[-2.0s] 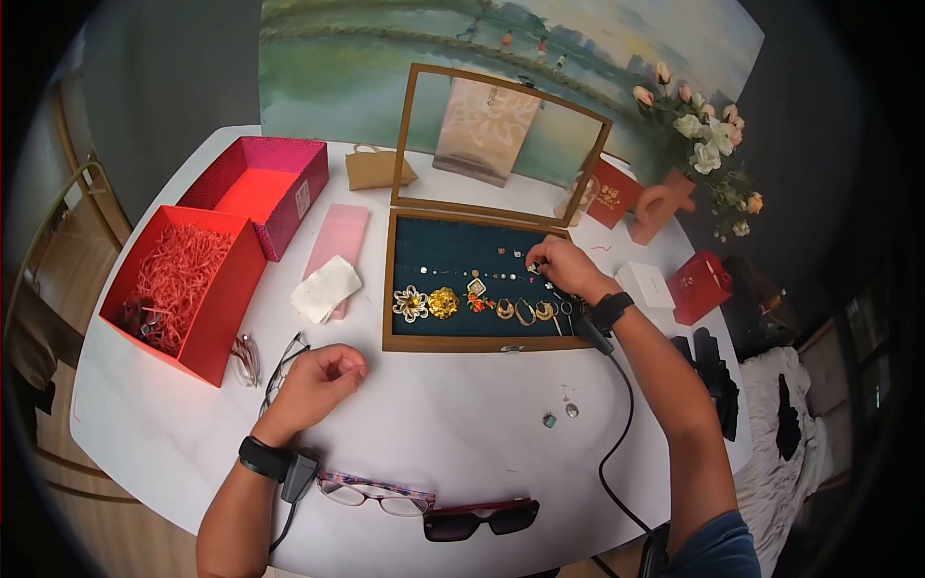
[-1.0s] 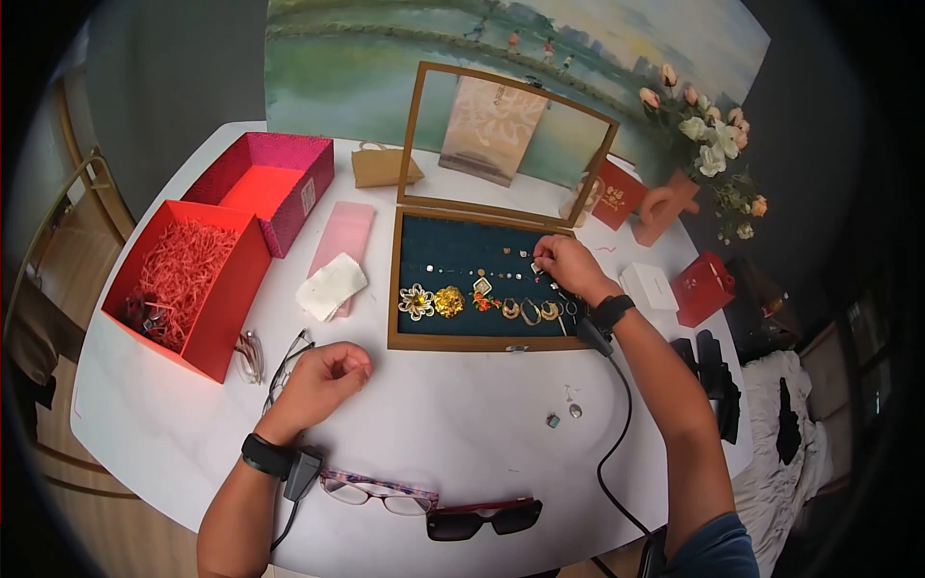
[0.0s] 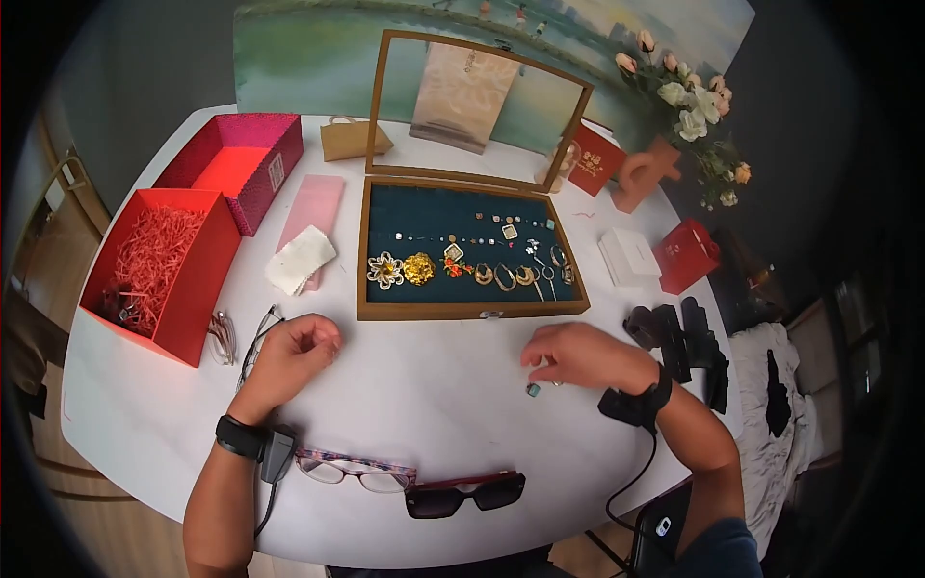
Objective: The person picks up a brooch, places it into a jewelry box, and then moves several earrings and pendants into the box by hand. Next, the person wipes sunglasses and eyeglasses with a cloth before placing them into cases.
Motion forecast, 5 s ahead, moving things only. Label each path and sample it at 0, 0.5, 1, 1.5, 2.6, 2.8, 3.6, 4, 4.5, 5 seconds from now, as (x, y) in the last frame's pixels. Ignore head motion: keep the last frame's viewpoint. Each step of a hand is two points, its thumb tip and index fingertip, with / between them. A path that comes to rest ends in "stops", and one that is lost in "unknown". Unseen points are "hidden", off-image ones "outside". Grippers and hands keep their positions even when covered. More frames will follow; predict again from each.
square teal pendant: (532, 389) (532, 389) (495, 365) (503, 358) (463, 210) stops
oval silver pendant: (555, 378) (555, 378) (555, 378) (555, 378) (555, 378) (555, 378) (555, 378) (555, 378) (557, 375) (500, 284)
right hand: (537, 374)/(532, 362) (520, 342)/(518, 337) (514, 372)/(507, 360) (511, 367)/(501, 356) (467, 210)/(463, 206) (468, 213)/(463, 208) (472, 212)/(466, 208) (493, 245)/(486, 232) (561, 383)/(563, 372) (510, 278)/(507, 269)

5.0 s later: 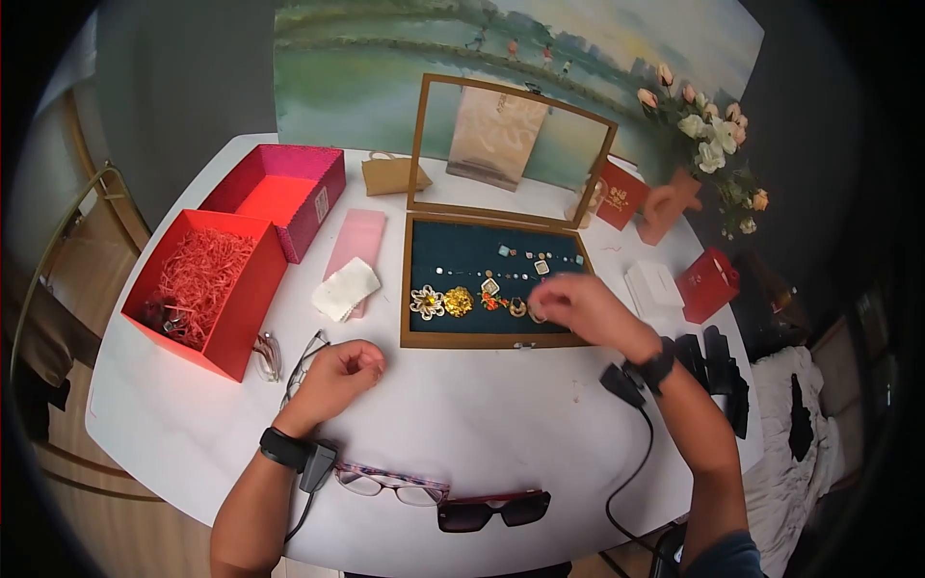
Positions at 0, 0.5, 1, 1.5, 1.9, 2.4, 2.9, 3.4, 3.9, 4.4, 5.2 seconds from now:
oval silver pendant: (531, 315) (485, 246) stops
tiny silver stud earring: hidden hidden hidden hidden (575, 399) (572, 360) (465, 233) (456, 233) (466, 250) stops
tiny pink stud earring: hidden hidden hidden hidden hidden (576, 398) hidden hidden hidden (576, 399) (461, 246)
right hand: (542, 311)/(539, 303) (486, 248)/(486, 244) (485, 247)/(483, 245) (496, 256)/(493, 249) (579, 371)/(578, 364) (574, 363)/(577, 362) (474, 248)/(471, 239) (467, 242)/(462, 233) (492, 244)/(485, 233) (584, 403)/(578, 389) (463, 247)/(460, 240)

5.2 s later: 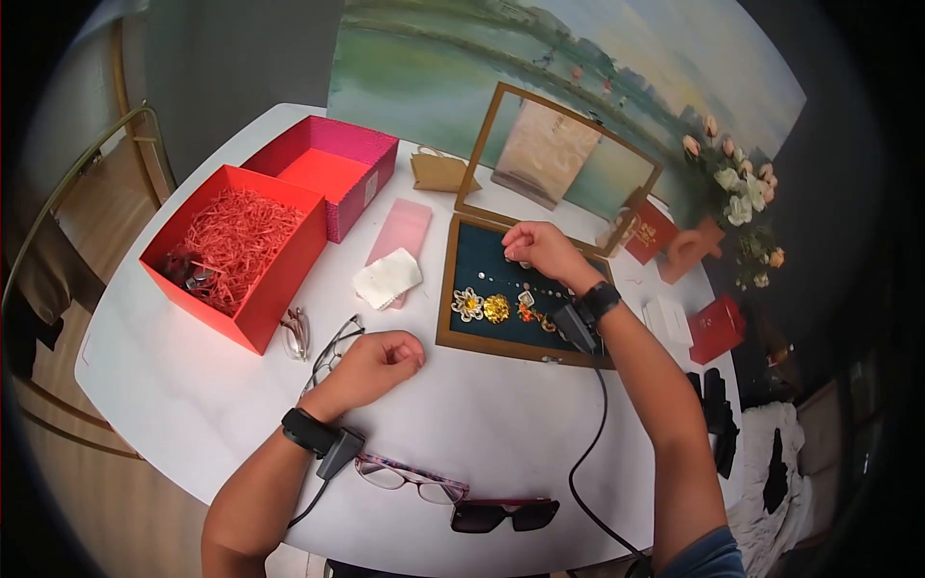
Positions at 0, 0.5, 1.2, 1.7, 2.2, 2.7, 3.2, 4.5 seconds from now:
left hand: (416, 365)/(419, 364) (420, 363)/(420, 363) (418, 365)/(420, 365) (415, 363)/(418, 365) (417, 366)/(420, 364) (418, 365)/(420, 364) (418, 365)/(421, 365) (416, 342)/(414, 346)
right hand: (510, 257)/(507, 249) (499, 255)/(497, 249) (578, 355)/(573, 346) (601, 405)/(601, 397) (527, 278)/(523, 267) (487, 251)/(488, 241) (492, 249)/(493, 236) (566, 436)/(572, 435)

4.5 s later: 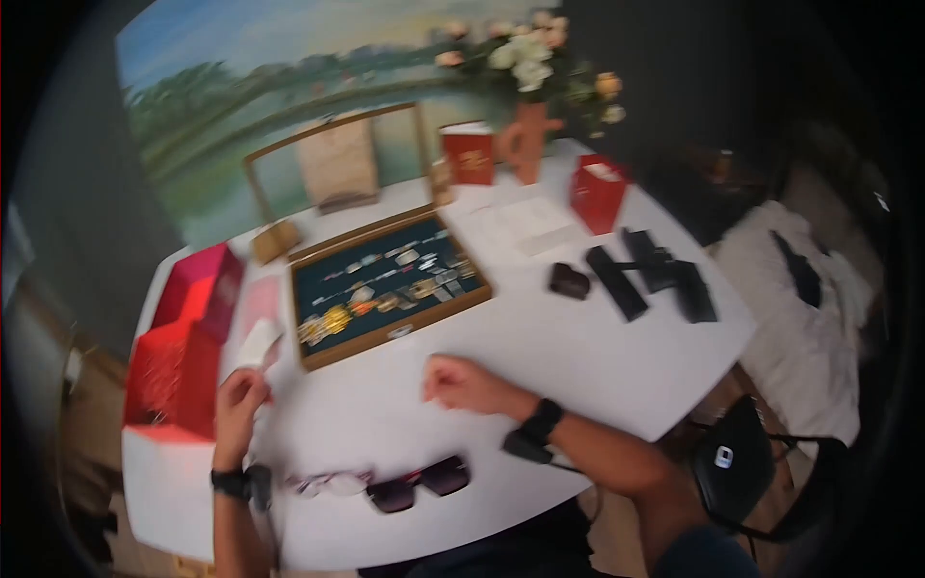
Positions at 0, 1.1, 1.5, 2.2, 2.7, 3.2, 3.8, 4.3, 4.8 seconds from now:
sunglasses with red arms: (418, 484) (418, 484) (418, 484) (418, 484) (418, 484) (418, 484) (392, 424) (393, 409) (400, 411)
white cleaning cloth: (259, 344) (259, 344) (259, 344) (259, 344) (259, 341) (267, 343) (344, 425) (363, 391) (370, 421)
black soft glasses case with strap: (694, 292) (694, 292) (694, 292) (662, 300) (665, 285) (501, 367) stops
long black rectangular glasses case: (616, 282) (616, 282) (597, 300) (585, 314) stops
black glasses case with snap tab: (649, 260) (643, 254) (615, 261) (599, 277) stops
left hand: (260, 381)/(262, 384) (345, 481)/(339, 458) (352, 479)/(344, 458) (354, 489)/(345, 468) (258, 370)/(247, 348) (261, 357)/(257, 354) (327, 432)/(313, 420) (344, 399)/(337, 384) (351, 394)/(361, 385)
right hand: (433, 391)/(437, 388) (632, 271)/(646, 241) (598, 302)/(604, 280) (653, 294)/(660, 282) (687, 257)/(683, 256) (465, 456)/(455, 427) (415, 446)/(423, 450) (411, 405)/(410, 433) (428, 392)/(403, 415)

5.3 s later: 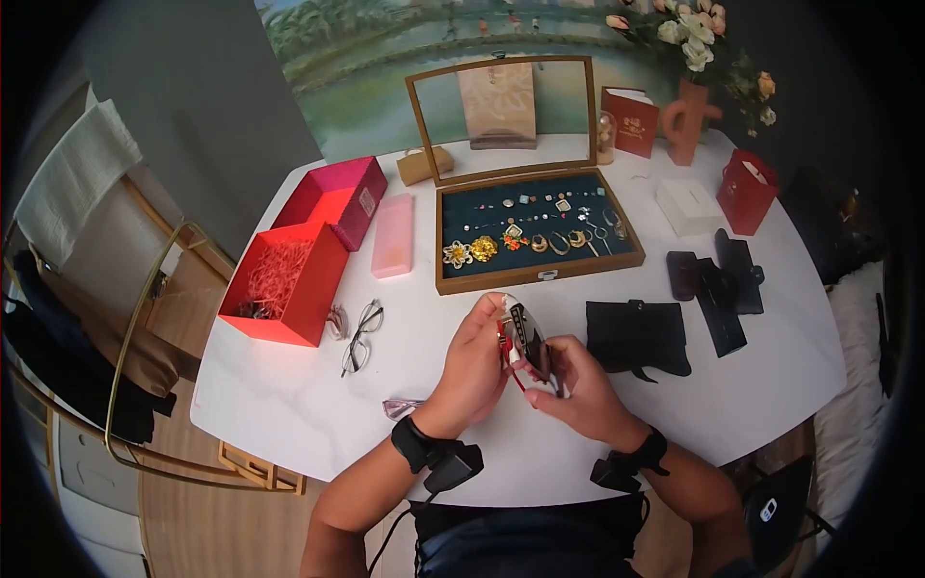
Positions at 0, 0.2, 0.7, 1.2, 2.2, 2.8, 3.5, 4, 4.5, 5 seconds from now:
sunglasses with red arms: (529, 348) (585, 316) (536, 366) (557, 337) (535, 363) (573, 400) (696, 345) (676, 354) (629, 366) hidden
white cleaning cloth: (509, 306) (503, 352) (540, 327) (573, 380) hidden (463, 352) stops
black soft glasses case with strap: (636, 335) (636, 335) (636, 335) (636, 335) (636, 335) (636, 335) (640, 336) (632, 350) (628, 369) (637, 369)
left hand: (501, 305)/(512, 308) (507, 322)/(521, 331) (522, 325)/(515, 311) (559, 384)/(565, 373) (482, 324)/(500, 305) (602, 389)/(602, 335) (607, 354)/(612, 306) (609, 329)/(603, 328) (603, 323)/(603, 328) (609, 329)/(610, 337)
right hand: (530, 389)/(533, 354) (578, 338)/(559, 344) (549, 360)/(520, 402) (571, 338)/(530, 372) (565, 356)/(520, 391) (584, 408)/(567, 362) (699, 356)/(704, 323) (667, 371)/(672, 341) (659, 381)/(650, 348) (656, 391)/(659, 340)

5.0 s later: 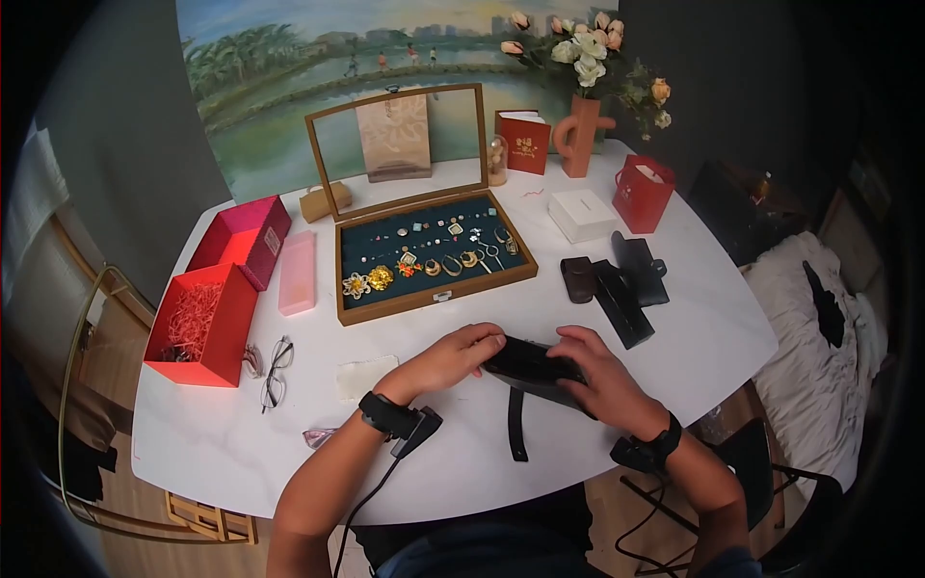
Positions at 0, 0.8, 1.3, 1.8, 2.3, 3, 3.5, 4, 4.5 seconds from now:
white cleaning cloth: (366, 377) (366, 377) (366, 377) (366, 377) (366, 377) (366, 377) (366, 377) (369, 372) (322, 391)
black soft glasses case with strap: (538, 371) (491, 371) (507, 378) (523, 357) (499, 348) (552, 321) (694, 300) (689, 301) (679, 303)
left hand: (501, 338)/(506, 346) (465, 372)/(466, 354) (477, 351)/(473, 325) (459, 398)/(488, 394) (497, 375)/(488, 380) (468, 360)/(459, 352) (350, 399)/(345, 369) (339, 383)/(339, 374) (314, 396)/(309, 398)
right hand: (561, 389)/(554, 342) (504, 363)/(480, 339) (521, 389)/(479, 352) (537, 387)/(497, 344) (496, 386)/(487, 332) (553, 335)/(541, 304) (701, 295)/(706, 291) (655, 275)/(659, 253) (390, 450)/(379, 419)

